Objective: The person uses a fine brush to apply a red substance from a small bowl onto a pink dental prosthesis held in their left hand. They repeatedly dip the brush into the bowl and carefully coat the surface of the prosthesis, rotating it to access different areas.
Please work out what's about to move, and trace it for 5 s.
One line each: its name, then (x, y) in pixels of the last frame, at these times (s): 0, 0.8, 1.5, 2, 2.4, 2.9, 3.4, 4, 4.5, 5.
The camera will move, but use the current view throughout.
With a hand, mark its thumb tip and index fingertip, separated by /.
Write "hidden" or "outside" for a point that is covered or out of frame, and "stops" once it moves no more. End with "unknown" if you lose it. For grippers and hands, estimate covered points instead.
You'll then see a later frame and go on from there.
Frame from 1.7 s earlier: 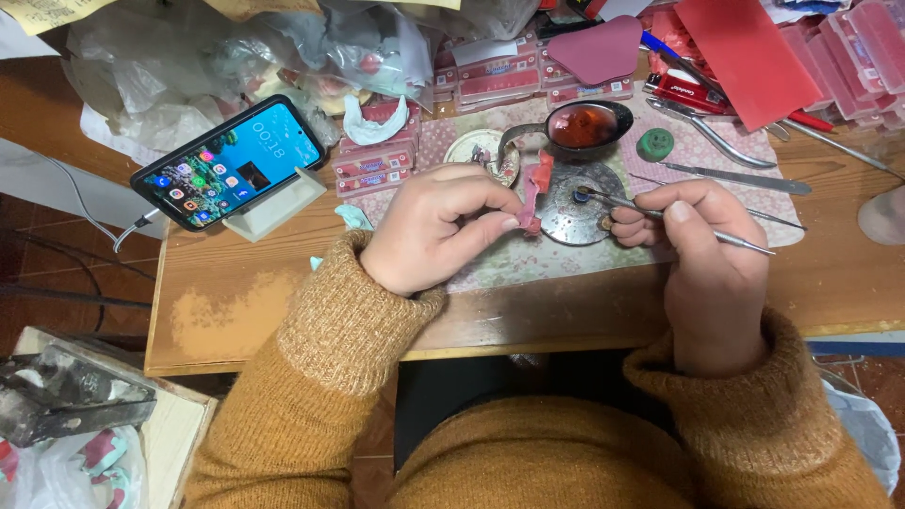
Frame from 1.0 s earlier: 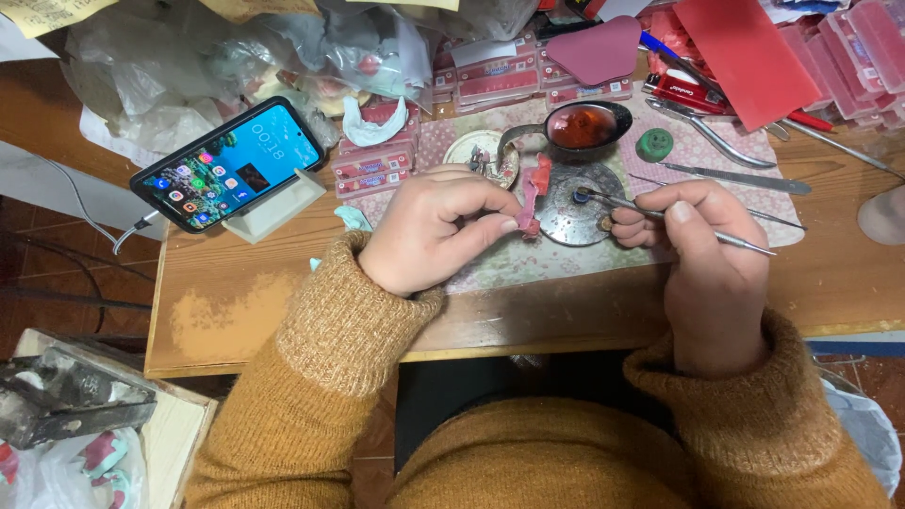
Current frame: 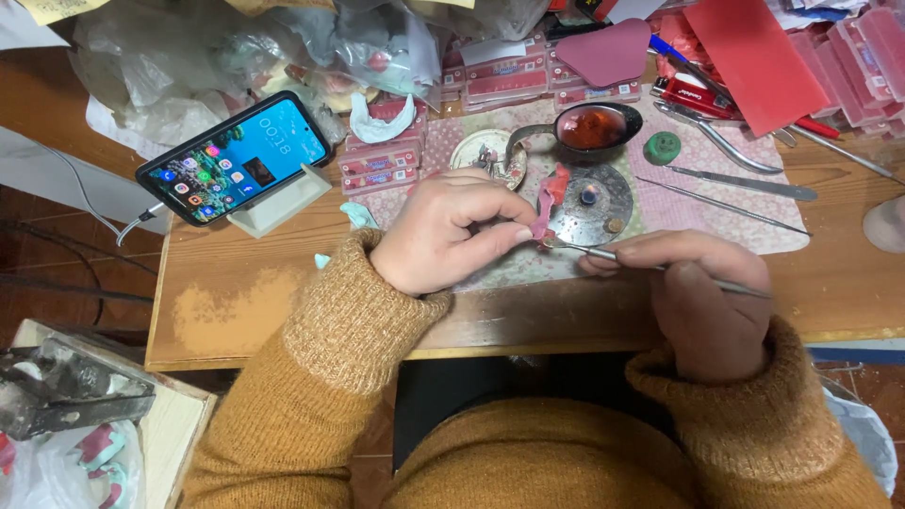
pink dental prosthesis with red wax: (549, 205) (553, 218) (558, 221) (557, 222) (557, 222) (557, 222) (558, 222) (550, 213) (540, 200) (541, 199)
thin metal wax applicator tool: (659, 270) (661, 272) (671, 269) (668, 272) (671, 272) (674, 273) (673, 277) (737, 193) (725, 174) (660, 250)
right hand: (685, 269)/(630, 269) (674, 270)/(630, 275) (686, 269)/(641, 277) (680, 271)/(635, 276) (678, 279)/(637, 280) (691, 273)/(647, 278) (687, 274)/(645, 278) (755, 190)/(712, 190) (715, 168)/(693, 165) (671, 245)/(639, 248)

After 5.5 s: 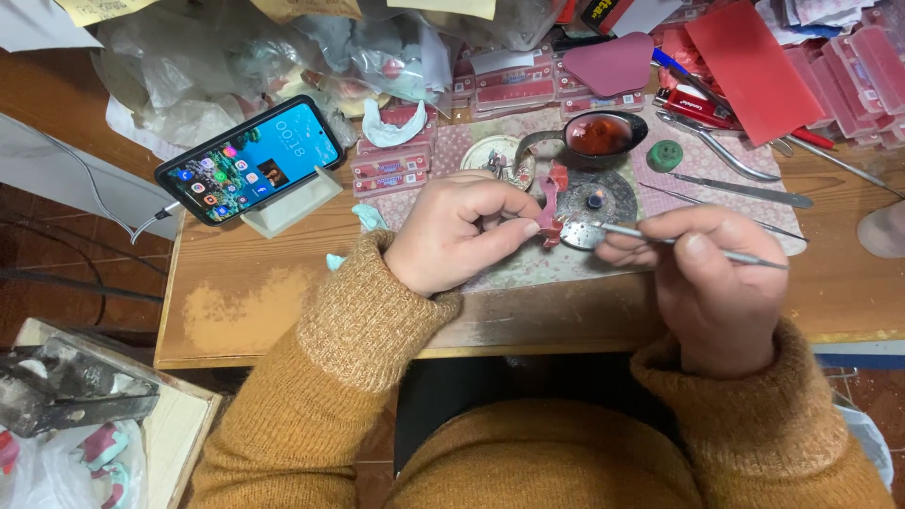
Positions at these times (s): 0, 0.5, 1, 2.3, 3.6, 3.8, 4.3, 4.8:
pink dental prosthesis with red wax: (550, 205) (548, 205) (534, 204) (535, 221) (530, 227) (527, 232) (441, 193) (438, 203)
thin metal wax applicator tool: (674, 243) (716, 180) (720, 207) (690, 220) (684, 219) (692, 227) (710, 228) (687, 220)
left hand: (535, 231)/(535, 220) (527, 231)/(529, 215) (518, 219)/(531, 216) (515, 225)/(519, 233) (509, 231)/(517, 236) (505, 233)/(515, 236) (443, 167)/(452, 168) (415, 204)/(429, 202)
right hand: (689, 239)/(651, 241) (706, 174)/(689, 159) (711, 201)/(688, 194) (680, 210)/(663, 204) (675, 208)/(661, 200) (677, 213)/(665, 205) (689, 220)/(681, 208) (669, 212)/(657, 208)

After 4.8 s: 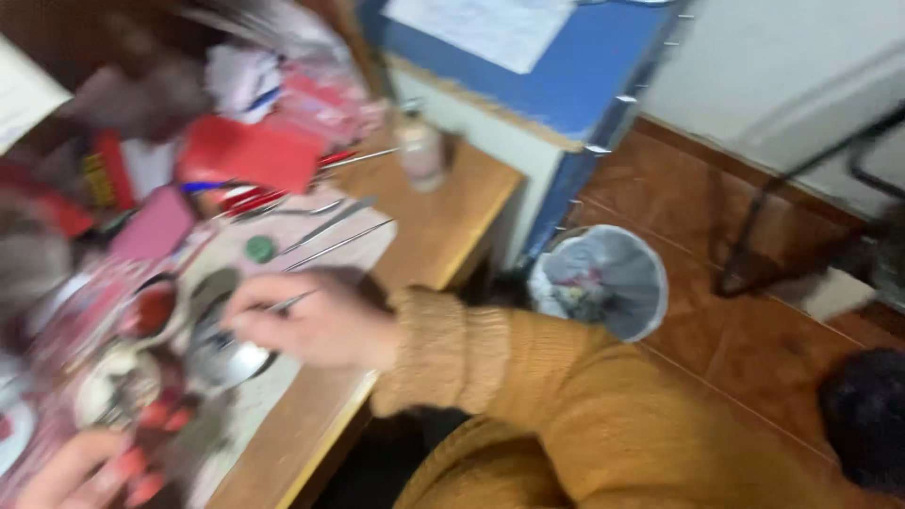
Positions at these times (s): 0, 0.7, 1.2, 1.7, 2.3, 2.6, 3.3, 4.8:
pink dental prosthesis with red wax: (146, 445) (165, 451) (169, 463) (173, 461) (177, 457) (180, 456) (182, 456) (174, 454)
thin metal wax applicator tool: (263, 315) (283, 310) (265, 395) (265, 394) (270, 391) stops
left hand: (118, 474)/(135, 455) (145, 474)/(163, 467) (153, 486)/(171, 472) (154, 483)/(172, 471) (158, 478)/(179, 466) (160, 478)/(177, 465) (162, 477)/(179, 464) (154, 477)/(177, 466)
right hand: (236, 329)/(236, 329) (271, 313)/(258, 316) (265, 389)/(241, 403) (262, 391)/(239, 401) (267, 388)/(243, 398) (265, 386)/(245, 394) (263, 391)/(243, 399) (266, 380)/(245, 387)

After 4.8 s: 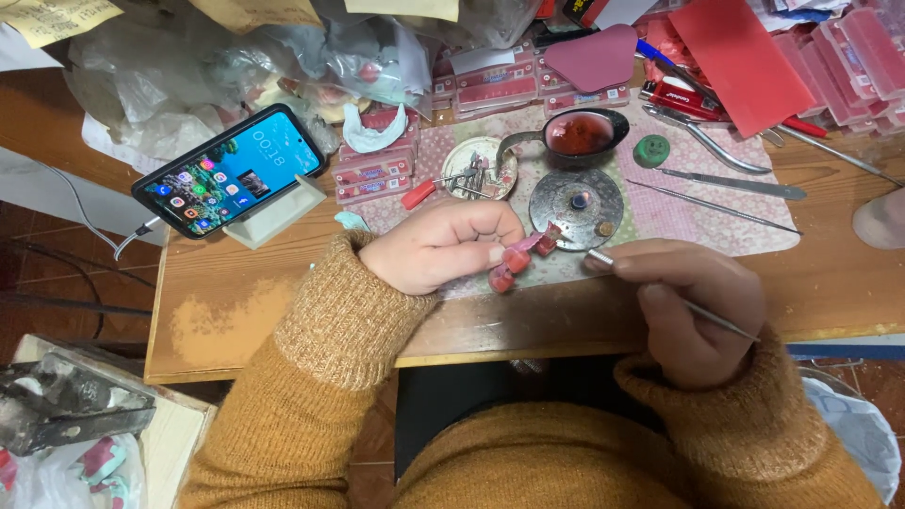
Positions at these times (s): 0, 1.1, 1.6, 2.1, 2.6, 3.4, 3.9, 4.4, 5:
pink dental prosthesis with red wax: (523, 253) (519, 232) (521, 232) (523, 235) (519, 224) (523, 258) (532, 274) (540, 273) (522, 215)
thin metal wax applicator tool: (656, 286) (712, 180) (678, 260) (673, 258) (708, 187) (646, 220) (642, 241) (606, 262) (674, 218)
left hand: (501, 255)/(515, 262) (497, 232)/(508, 239) (499, 235)/(510, 241) (502, 238)/(511, 245) (497, 224)/(508, 232) (493, 253)/(512, 266) (500, 260)/(524, 269) (521, 298)/(526, 281) (513, 255)/(514, 233)
right hand: (654, 276)/(631, 263) (691, 178)/(673, 161) (672, 249)/(646, 232) (658, 257)/(633, 237) (694, 174)/(671, 158) (606, 264)/(625, 224) (579, 289)/(631, 252) (547, 302)/(585, 290) (651, 212)/(634, 195)

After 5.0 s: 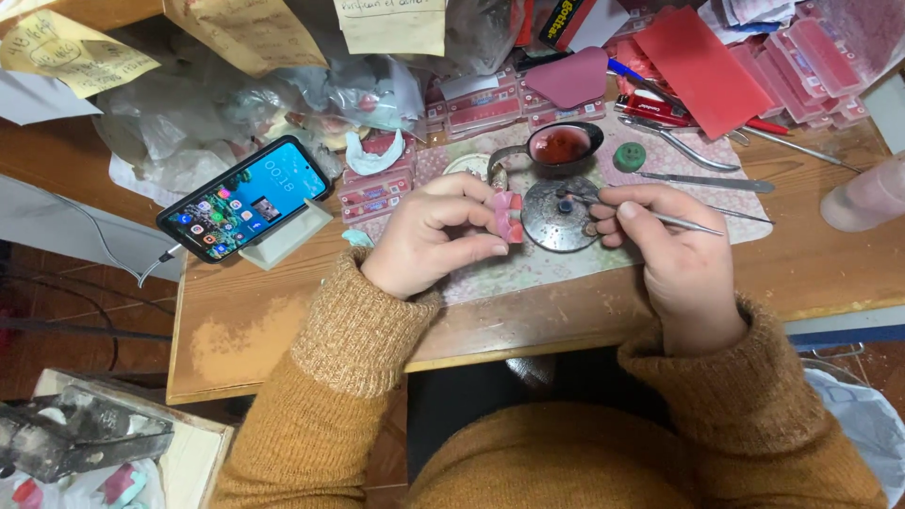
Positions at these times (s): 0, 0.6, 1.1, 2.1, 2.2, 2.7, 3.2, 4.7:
pink dental prosthesis with red wax: (506, 216) (523, 230) (541, 249) (506, 206) (504, 205) (509, 208) (515, 236) (516, 214)
thin metal wax applicator tool: (645, 213) (642, 239) (603, 232) (641, 211) (645, 213) (648, 215) stops
left hand: (501, 253)/(501, 234) (505, 253)/(505, 234) (526, 264)/(533, 249) (487, 221)/(492, 206) (486, 221)/(491, 206) (482, 219)/(488, 207) (482, 232)/(489, 228) (492, 224)/(494, 212)
right hand: (624, 209)/(608, 195) (634, 231)/(609, 223) (561, 267)/(586, 241) (622, 206)/(617, 202) (626, 205)/(619, 201) (634, 203)/(624, 201) stops

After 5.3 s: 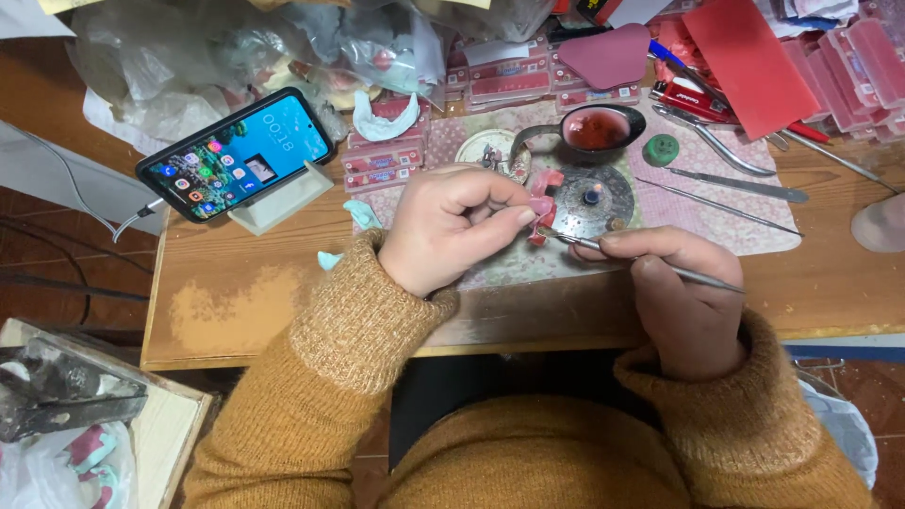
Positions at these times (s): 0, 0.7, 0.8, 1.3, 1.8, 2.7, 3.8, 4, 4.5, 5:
right hand: (641, 262)/(611, 252) (637, 264)/(607, 255) (638, 264)/(608, 255) (641, 253)/(614, 246) (641, 257)/(613, 250) (646, 263)/(617, 261) (647, 266)/(621, 267) (652, 260)/(629, 253) (643, 263)/(617, 260) (630, 272)/(607, 264)

